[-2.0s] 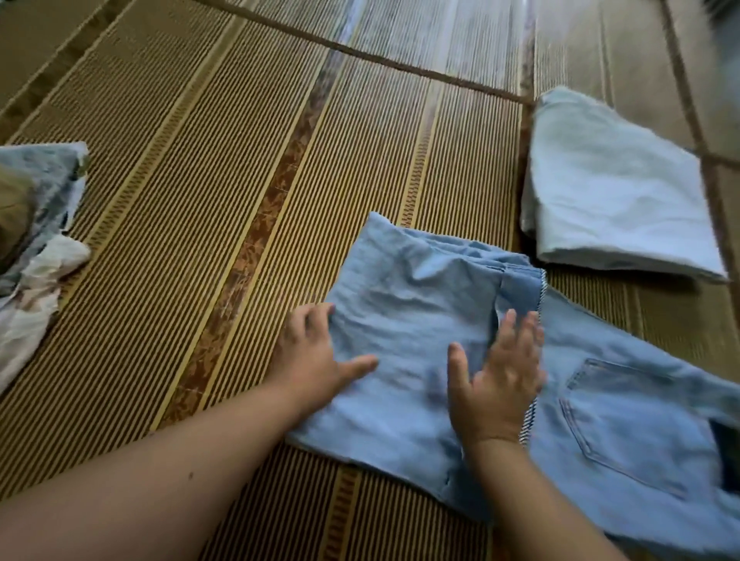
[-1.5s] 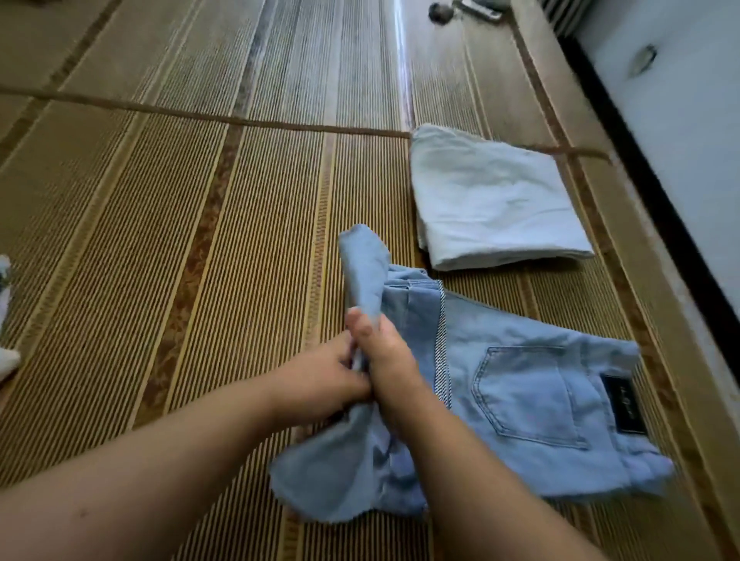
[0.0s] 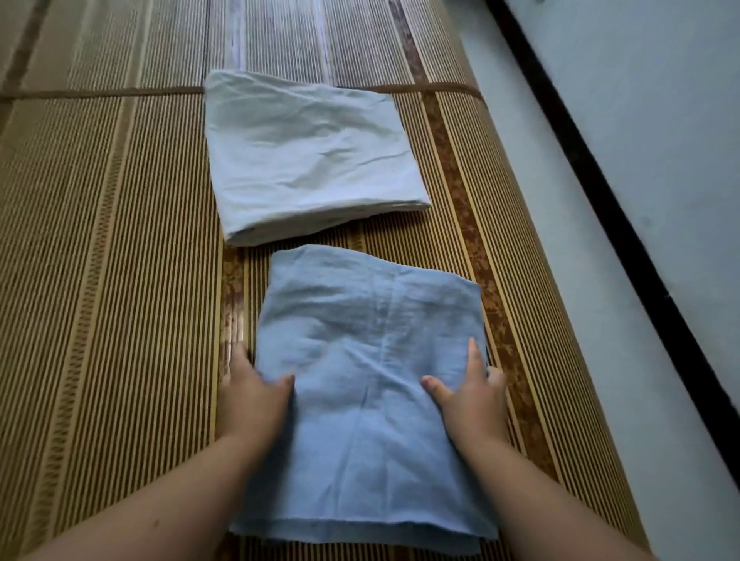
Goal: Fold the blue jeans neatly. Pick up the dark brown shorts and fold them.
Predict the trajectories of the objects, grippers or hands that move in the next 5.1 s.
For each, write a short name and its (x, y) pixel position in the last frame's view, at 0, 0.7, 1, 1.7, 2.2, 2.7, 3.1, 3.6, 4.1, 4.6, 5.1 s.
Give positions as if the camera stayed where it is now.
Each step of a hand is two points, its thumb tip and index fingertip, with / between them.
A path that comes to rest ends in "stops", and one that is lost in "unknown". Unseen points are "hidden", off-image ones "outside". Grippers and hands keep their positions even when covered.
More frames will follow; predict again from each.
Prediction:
light blue jeans: (370, 396) (362, 383) (349, 213) (315, 175) (322, 165) stops
left hand: (292, 370)/(251, 342) (289, 363)/(284, 332) (244, 204)/(230, 161) (301, 188)/(275, 145) (289, 242)/(284, 203) unknown
right hand: (422, 377)/(474, 338) (436, 362)/(448, 331) (432, 176)/(442, 133) (321, 169)/(351, 130) (330, 243)/(339, 194) outside unknown

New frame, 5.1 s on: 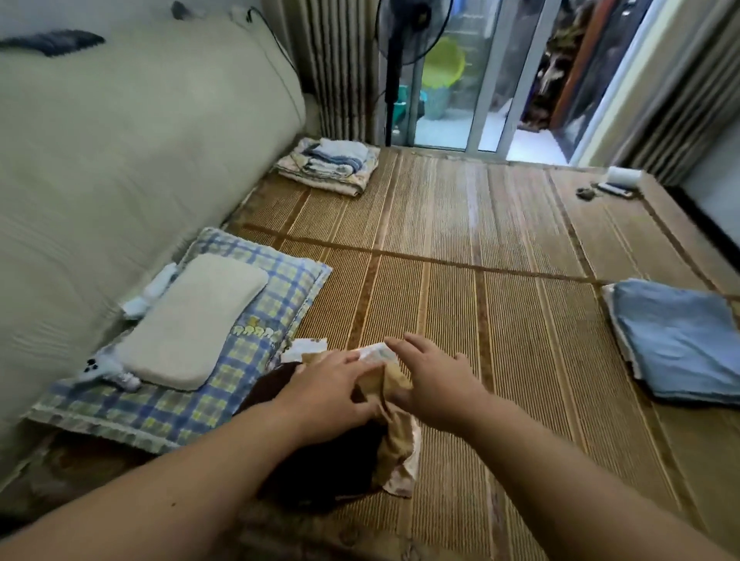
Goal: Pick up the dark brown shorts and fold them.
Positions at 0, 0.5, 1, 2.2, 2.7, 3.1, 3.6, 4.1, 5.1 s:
dark brown shorts with side stripes: (318, 457) (318, 457) (318, 457) (318, 457) (357, 503) (360, 529) (333, 515) (393, 473) (445, 521)
left hand: (386, 406)/(386, 355) (298, 416)/(307, 375) (331, 433)/(323, 387) (376, 535)/(376, 473) (374, 520)/(372, 521) (345, 480)/(336, 478) (295, 463)/(285, 464) (249, 394)/(256, 393) (410, 504)/(357, 386)
right hand: (389, 388)/(390, 332) (328, 405)/(347, 357) (328, 421)/(342, 376) (387, 504)/(407, 457) (422, 509)/(403, 489) (395, 510)/(398, 473) (447, 517)/(448, 516) (548, 463)/(540, 455) (481, 491)/(477, 481)

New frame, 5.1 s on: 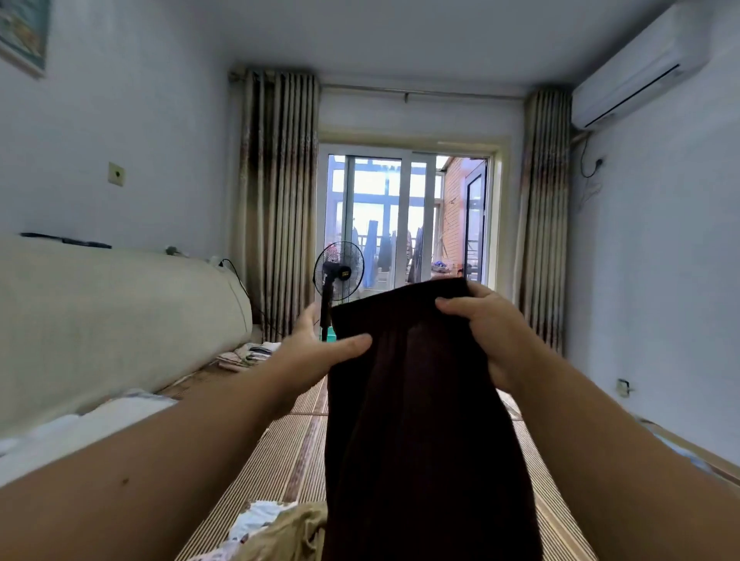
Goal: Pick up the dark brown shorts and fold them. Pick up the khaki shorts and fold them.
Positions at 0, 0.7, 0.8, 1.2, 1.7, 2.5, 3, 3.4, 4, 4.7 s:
dark brown shorts with side stripes: (422, 434) (568, 503) (574, 491) (617, 438) outside outside outside outside stops
khaki drawstring shorts: (289, 536) (289, 536) (289, 536) (289, 536) (289, 536) (289, 536) (289, 536) (289, 536) outside outside
left hand: (379, 334)/(325, 300) (492, 391)/(487, 396) (504, 378)/(498, 379) (543, 397)/(546, 398) outside outside/(552, 545) outside outside/(578, 550) outside/(377, 560) (319, 527)/(328, 537)
right hand: (430, 309)/(422, 289) (610, 397)/(612, 389) (616, 377)/(622, 371) (664, 415)/(670, 403) outside outside/(589, 542) outside (588, 559)/(588, 525) outside/(413, 548) (473, 531)/(469, 539)

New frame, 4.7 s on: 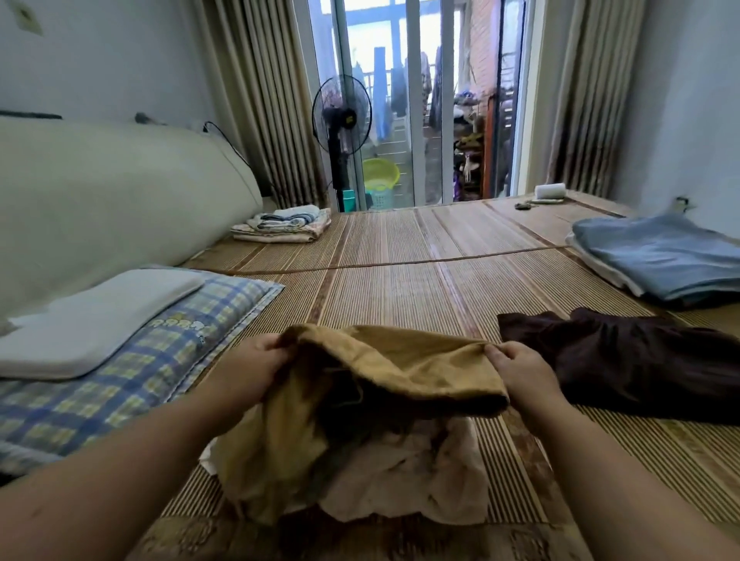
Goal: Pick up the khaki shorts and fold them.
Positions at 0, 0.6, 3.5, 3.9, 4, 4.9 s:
khaki drawstring shorts: (341, 387) (321, 377) (318, 341) (335, 342) (359, 331) (416, 294)
left hand: (300, 354)/(312, 362) (292, 330)/(285, 344) unknown
right hand: (480, 345)/(476, 353) (432, 410)/(427, 414) (504, 179)/(475, 185) (487, 191)/(537, 190) (516, 128)/(554, 131) (640, 11)/outside

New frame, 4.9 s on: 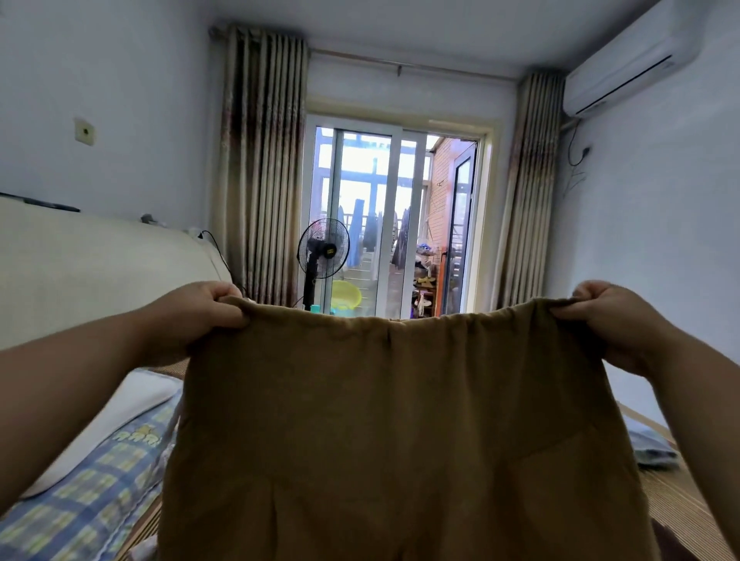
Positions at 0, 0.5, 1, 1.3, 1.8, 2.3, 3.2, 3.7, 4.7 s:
khaki drawstring shorts: (399, 440) (397, 441) (389, 457) (388, 449) (414, 468) (417, 469) (469, 448) (554, 485) outside
left hand: (244, 323)/(242, 322) (361, 299)/(356, 300) (268, 318)/(273, 309) (271, 345)/(277, 351) (408, 357)/(406, 350) (412, 309)/(447, 341) (425, 341)/(428, 341) (485, 335)/(483, 336) outside
right hand: (552, 312)/(578, 308) (462, 324)/(461, 321) (528, 392)/(526, 385) (508, 354)/(503, 353) (411, 355)/(410, 338) (400, 350)/(409, 332) (535, 329)/(520, 300) (608, 346)/(605, 342) outside

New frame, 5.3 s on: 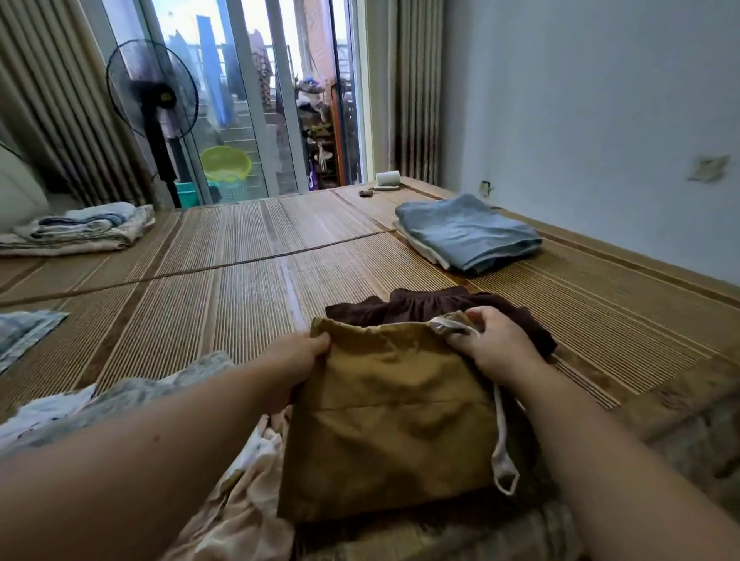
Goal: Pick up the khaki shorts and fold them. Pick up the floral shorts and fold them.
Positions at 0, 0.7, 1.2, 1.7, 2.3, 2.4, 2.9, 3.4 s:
khaki drawstring shorts: (399, 416) (414, 444) (465, 444) (475, 426) (424, 332) (420, 334) (430, 329) (430, 329)
left hand: (331, 339)/(333, 352) (361, 429)/(334, 378) (394, 441)/(347, 389) (414, 455)/(414, 375) (410, 324)/(379, 295) (418, 329)/(391, 303) (348, 391)/(342, 332) outside/(108, 474)
right hand: (442, 332)/(457, 314) (452, 392)/(494, 375) (518, 406)/(544, 387) (541, 416)/(505, 350) (453, 315)/(461, 293) (448, 316)/(462, 299) (366, 342)/(366, 295) (96, 544)/(134, 424)

